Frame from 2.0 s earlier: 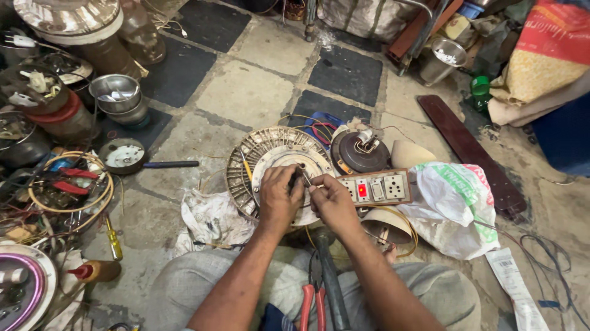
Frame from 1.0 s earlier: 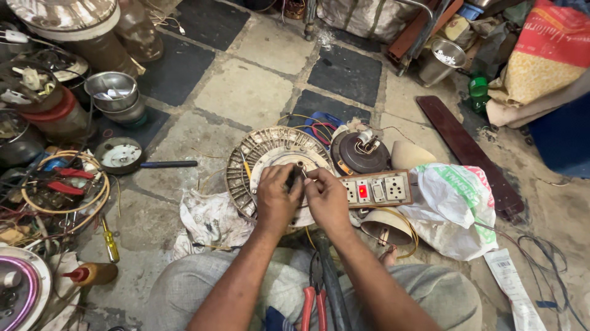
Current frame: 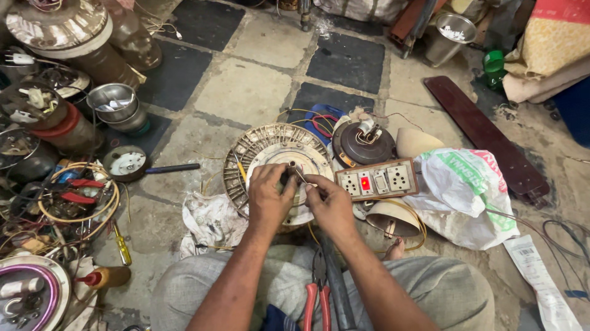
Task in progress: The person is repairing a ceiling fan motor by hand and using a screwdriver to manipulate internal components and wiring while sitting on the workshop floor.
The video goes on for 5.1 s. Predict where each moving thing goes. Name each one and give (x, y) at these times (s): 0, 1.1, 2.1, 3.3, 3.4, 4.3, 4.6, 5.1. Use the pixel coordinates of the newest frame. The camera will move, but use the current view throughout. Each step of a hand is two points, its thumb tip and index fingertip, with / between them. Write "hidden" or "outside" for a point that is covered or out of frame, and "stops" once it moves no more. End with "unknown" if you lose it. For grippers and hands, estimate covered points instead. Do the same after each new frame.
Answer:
green-handled screwdriver: (309, 186) (310, 180) (315, 199) (302, 182) (302, 181) (318, 182) (307, 186) (306, 182)
right hand: (307, 188)/(304, 180) (312, 182)/(305, 177) (314, 203)/(310, 188) (302, 182)/(295, 176) (301, 181)/(295, 177) (313, 179)/(310, 168) (308, 187)/(301, 176) (311, 187)/(300, 173)

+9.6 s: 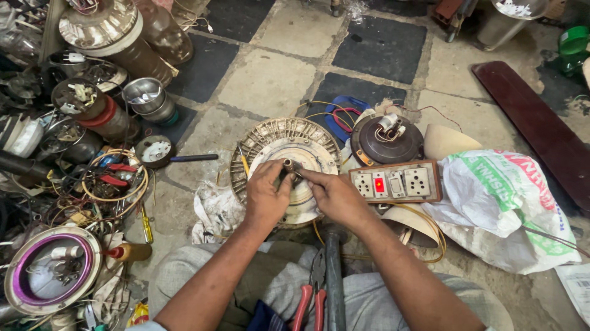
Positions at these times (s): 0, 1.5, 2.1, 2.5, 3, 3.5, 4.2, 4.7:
green-handled screwdriver: (306, 180) (312, 177) (303, 180) (303, 179) (308, 178) (325, 177) (304, 181) (324, 174)
left hand: (290, 176)/(285, 160) (295, 168)/(287, 163) (289, 176)/(283, 159) (291, 176)/(284, 159) (293, 175)/(284, 157) (285, 183)/(285, 160) (285, 189)/(287, 160) (284, 188)/(286, 161)
right hand: (313, 185)/(301, 171) (314, 181)/(310, 167) (303, 183)/(297, 170) (301, 182)/(295, 170) (308, 182)/(303, 168) (312, 176)/(317, 164) (299, 183)/(302, 176) (302, 177)/(305, 174)

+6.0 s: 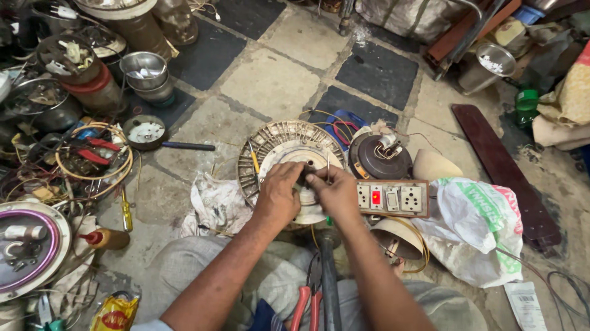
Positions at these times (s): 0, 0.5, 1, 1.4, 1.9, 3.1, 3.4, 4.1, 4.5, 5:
green-handled screwdriver: (328, 181) (322, 184) (333, 181) (334, 179) (329, 183) (371, 216) stops
left hand: (293, 192)/(301, 163) (293, 190)/(301, 161) (295, 189)/(303, 162) (295, 188)/(302, 161) (306, 185)/(303, 161) (309, 178)/(303, 162) (310, 178)/(303, 161) (323, 173)/(303, 163) (318, 170)/(299, 164) (319, 170)/(301, 162)
right hand: (309, 178)/(313, 180) (313, 178)/(315, 172) (315, 180)/(316, 177) (314, 178)/(315, 177) (312, 177)/(313, 180) (357, 197)/(354, 201) stops

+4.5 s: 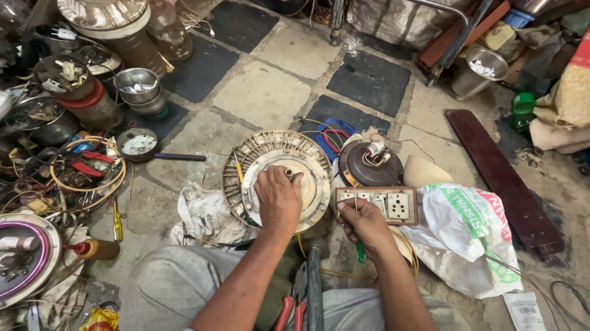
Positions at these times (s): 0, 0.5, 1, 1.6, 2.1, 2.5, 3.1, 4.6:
green-handled screwdriver: (358, 222) (361, 225) (360, 223) (363, 221) (359, 225) (360, 229) (360, 229) (302, 188)
left hand: (303, 177)/(284, 172) (303, 178)/(286, 170) (302, 177)/(284, 169) (308, 189)/(302, 176) (294, 183)/(286, 169) (291, 191)/(290, 172) (298, 187)/(294, 172) (288, 181)/(286, 161)
right hand: (340, 206)/(337, 210) (341, 206)/(340, 211) (342, 206)/(341, 210) (344, 204)/(343, 208) (341, 208)/(341, 211) (342, 213)/(343, 213) (351, 209)/(346, 217) (304, 195)/(298, 178)

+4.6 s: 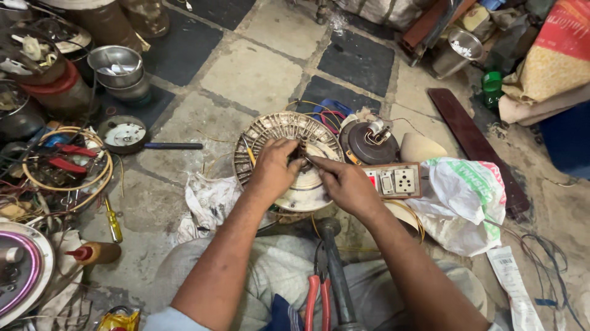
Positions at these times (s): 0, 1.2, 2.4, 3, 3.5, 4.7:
green-handled screwdriver: (319, 168) (317, 168) (324, 176) (319, 172) (330, 173) (316, 166)
right hand: (322, 174)/(313, 158) (320, 175)/(309, 159) (327, 184)/(322, 162) (323, 181)/(315, 159) (333, 183)/(326, 160) (321, 174)/(311, 157)

